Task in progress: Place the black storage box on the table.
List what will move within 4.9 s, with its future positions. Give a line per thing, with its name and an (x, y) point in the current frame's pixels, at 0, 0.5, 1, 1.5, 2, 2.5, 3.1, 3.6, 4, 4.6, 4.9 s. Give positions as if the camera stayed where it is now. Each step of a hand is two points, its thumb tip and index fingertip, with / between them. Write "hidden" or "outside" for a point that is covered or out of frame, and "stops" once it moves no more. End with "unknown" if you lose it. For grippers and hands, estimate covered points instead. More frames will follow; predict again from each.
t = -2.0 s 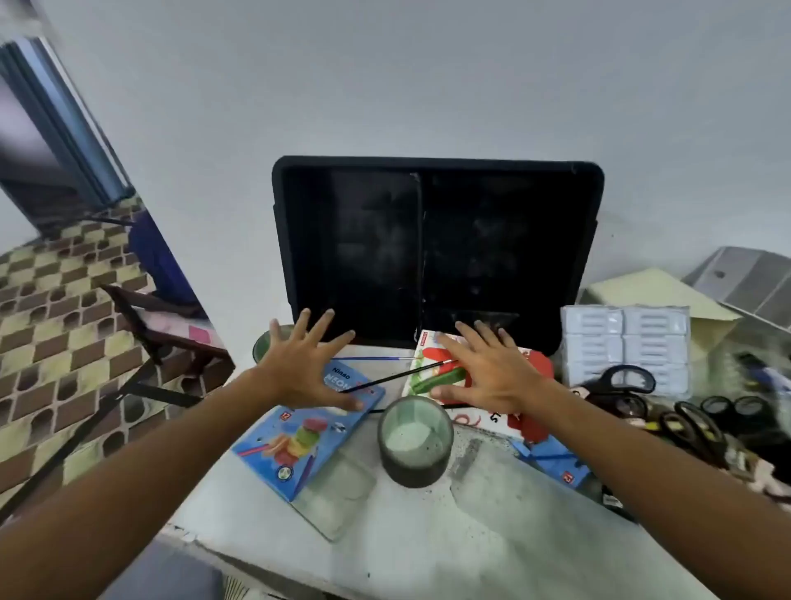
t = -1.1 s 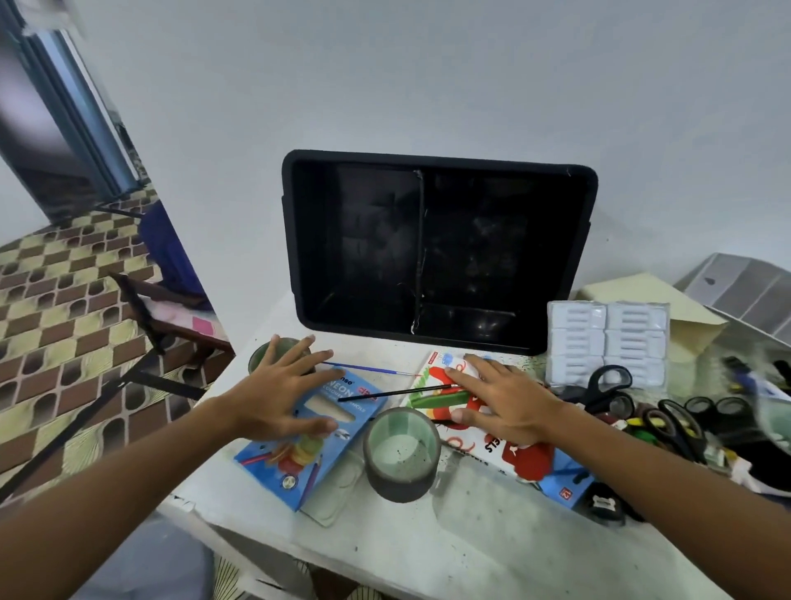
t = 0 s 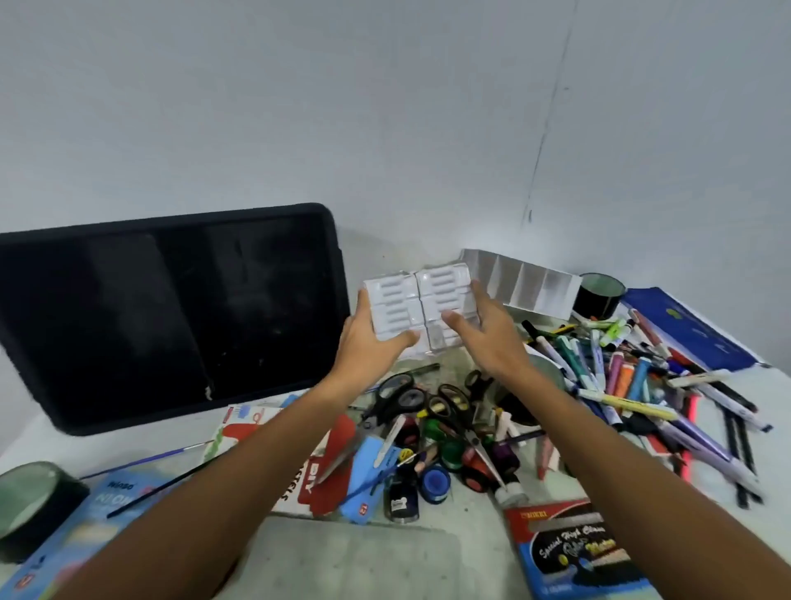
black storage box: (173, 315) (173, 315) (173, 315) (204, 313) (202, 308) (206, 303) (214, 324) (207, 345) (212, 363) stops
white ridged plastic tray: (421, 309) (540, 377) (528, 365) stops
left hand: (416, 334)/(392, 293) (531, 378)/(520, 354) (297, 349)/(267, 294) (80, 406)/outside (57, 423)/outside (57, 418)/(5, 320) (51, 429)/(25, 322) (2, 450)/(26, 335) outside/(50, 358) (74, 387)/(61, 347) (78, 369)/(82, 336)
right hand: (443, 309)/(473, 280) (567, 370)/(594, 374) (353, 326)/(366, 284) (306, 348)/(340, 281) (339, 342)/(345, 267) (334, 348)/(350, 276) (341, 357)/(351, 280) (338, 366)/(345, 291) (337, 371)/(327, 329) (270, 366)/(310, 319) (266, 360)/(302, 321)

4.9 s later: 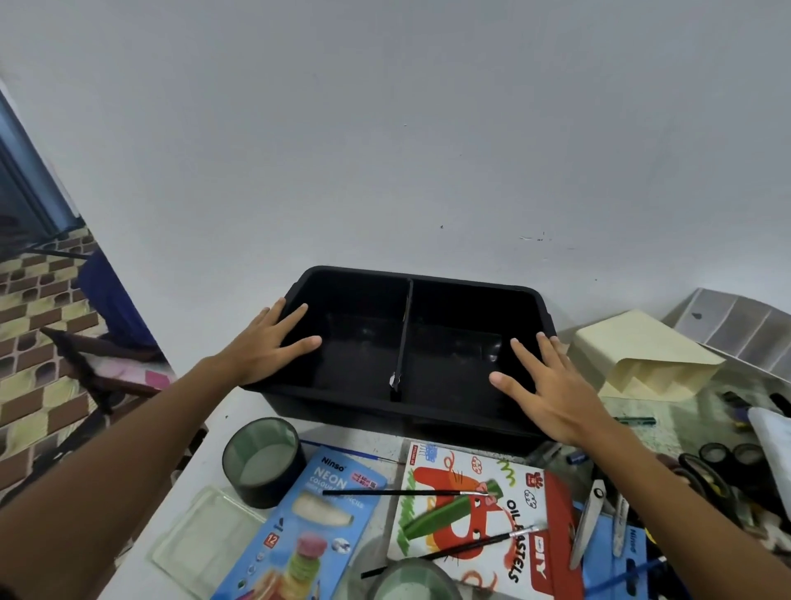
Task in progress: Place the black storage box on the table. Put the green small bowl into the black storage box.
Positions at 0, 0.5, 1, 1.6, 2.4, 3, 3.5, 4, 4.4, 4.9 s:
small dark green bowl: (263, 461) (263, 461) (263, 461) (259, 466) (313, 287) (327, 310) (329, 316) (336, 304) (336, 302) hidden
small dark green bowl: (414, 584) (414, 584) (414, 584) outside (388, 285) (371, 324) (370, 326) (374, 310) (373, 307) hidden
left hand: (316, 340)/(302, 304) (299, 334)/(294, 308) (257, 501)/(268, 410) (269, 507)/(280, 406) (329, 317)/(336, 253) (338, 335)/(348, 285) (331, 335)/(354, 295) (332, 321)/(358, 295) (337, 320)/(355, 293) (545, 314)/(569, 288)
right hand: (496, 376)/(515, 336) (496, 377)/(508, 349) outside outside (358, 318)/(365, 247) (354, 362)/(368, 298) (378, 352)/(356, 299) (387, 321)/(360, 298) (383, 319)/(362, 294) (625, 341)/(631, 312)

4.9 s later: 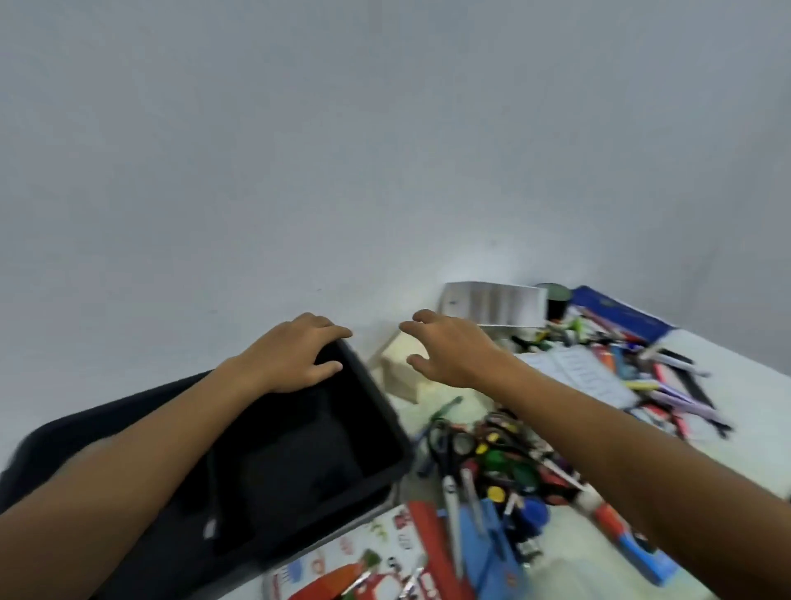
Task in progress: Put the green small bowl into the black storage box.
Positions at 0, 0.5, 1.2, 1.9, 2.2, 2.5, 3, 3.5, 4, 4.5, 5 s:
white ridged plastic tray: (581, 375) (581, 375) (545, 358) (425, 341) (411, 345) stops
small dark green bowl: hidden hidden (540, 407) (540, 407) (540, 407) (540, 407) (540, 400) (549, 374) (493, 325) (261, 375) (24, 521)
small dark green bowl: (552, 301) (552, 301) (552, 301) (552, 301) (552, 301) (552, 301) (543, 299) (557, 276) (514, 249) (337, 312) (113, 450)
left hand: (342, 361)/(352, 327) (588, 367)/(597, 339) (538, 398)/(538, 338) (425, 375)/(424, 319) (536, 377)/(535, 334) (575, 413)/(571, 359) (563, 405)/(559, 361) (573, 380)/(566, 335) (516, 335)/(498, 284) (284, 403)/(273, 331) (35, 571)/(54, 458)
right hand: (409, 354)/(404, 328) (668, 378)/(656, 348) (563, 385)/(545, 340) (453, 355)/(442, 326) (547, 340)/(537, 318) (580, 326)/(570, 307) (536, 306)/(529, 292) (552, 287)/(545, 271) (512, 266)/(504, 242) (339, 338)/(323, 307) (112, 500)/(86, 454)

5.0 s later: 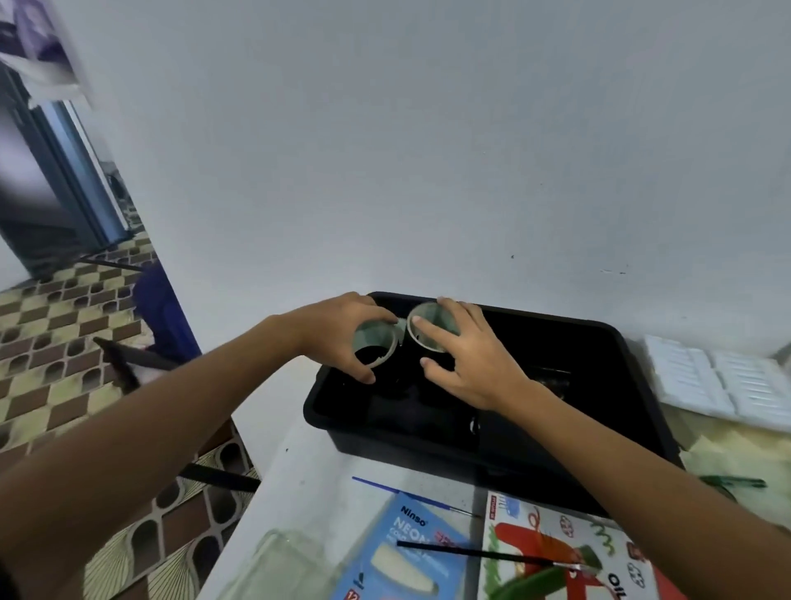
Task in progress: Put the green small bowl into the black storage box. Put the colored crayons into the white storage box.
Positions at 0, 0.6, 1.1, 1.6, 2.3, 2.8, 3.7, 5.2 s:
small dark green bowl: (374, 344) (385, 388) (388, 381) (391, 370) (394, 371) (386, 369) stops
small dark green bowl: (434, 329) (430, 385) (435, 381) (436, 380) (440, 380) (445, 384) stops
left hand: (377, 377)/(399, 315) (384, 418)/(409, 355) (389, 415)/(405, 344) (393, 395)/(397, 341) (415, 401)/(428, 342) outside/(583, 548) outside/(586, 551) (714, 420)/(737, 378)
right hand: (424, 362)/(418, 322) (428, 413)/(415, 357) (431, 416)/(423, 345) (420, 403)/(425, 357) (426, 377)/(429, 341) (611, 598)/(588, 540) outside/(626, 558) (777, 436)/(744, 375)

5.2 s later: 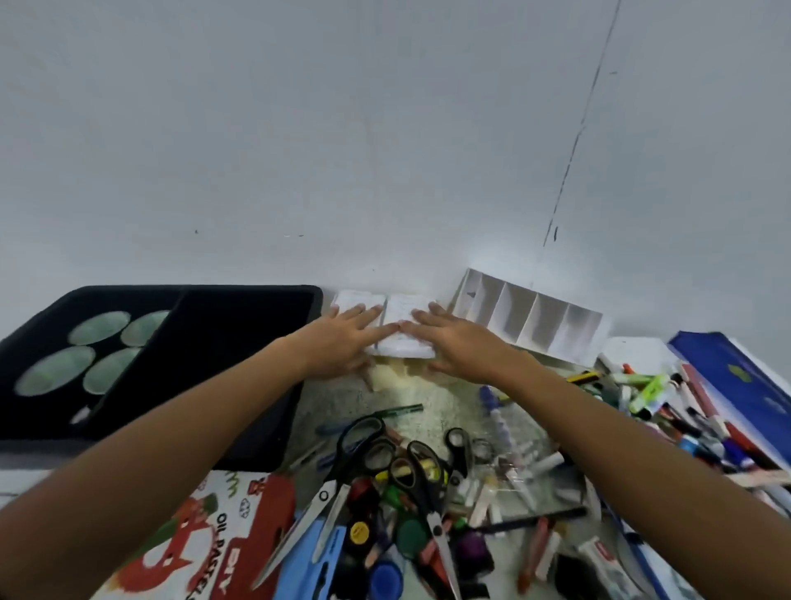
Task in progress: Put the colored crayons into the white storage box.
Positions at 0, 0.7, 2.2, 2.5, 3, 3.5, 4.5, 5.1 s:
white ridged plastic tray: (386, 322) (419, 283) outside outside outside outside outside outside
left hand: (373, 360)/(397, 318) (375, 279)/(384, 254) outside/(540, 539) outside/(592, 516) outside outside outside/(725, 522) (531, 586)/(520, 487)
right hand: (420, 364)/(399, 315) (440, 303)/(468, 228) outside/(627, 533) outside/(695, 528) outside outside outside/(761, 525) (654, 494)/(632, 431)

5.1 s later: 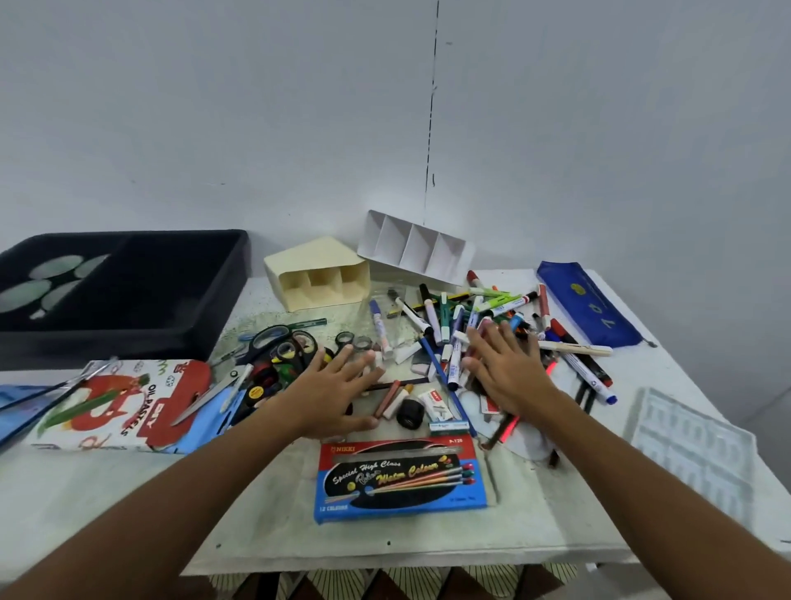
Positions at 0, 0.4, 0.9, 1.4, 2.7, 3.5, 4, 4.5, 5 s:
large black-handled scissors: (240, 369) (240, 369) (240, 369) hidden (234, 337) (251, 366) (268, 339) (286, 311) (311, 264)
small black scissors: hidden hidden hidden hidden (269, 320) (269, 307) (243, 304) (243, 304) hidden
left hand: (377, 419)/(383, 363) (370, 421)/(386, 358) (345, 405)/(352, 350) (304, 416)/(306, 337) (267, 342)/(260, 312) (288, 354)/(275, 320) (283, 359)/(279, 309) (294, 328)/(289, 279) (295, 277)/(295, 253)
right hand: (468, 354)/(471, 322) (393, 406)/(393, 377) (405, 383)/(402, 372) (373, 412)/(371, 396) (312, 318)/(313, 319) (321, 316)/(303, 306) (301, 333)/(294, 320) (306, 301)/(305, 294) (345, 273)/(345, 269)

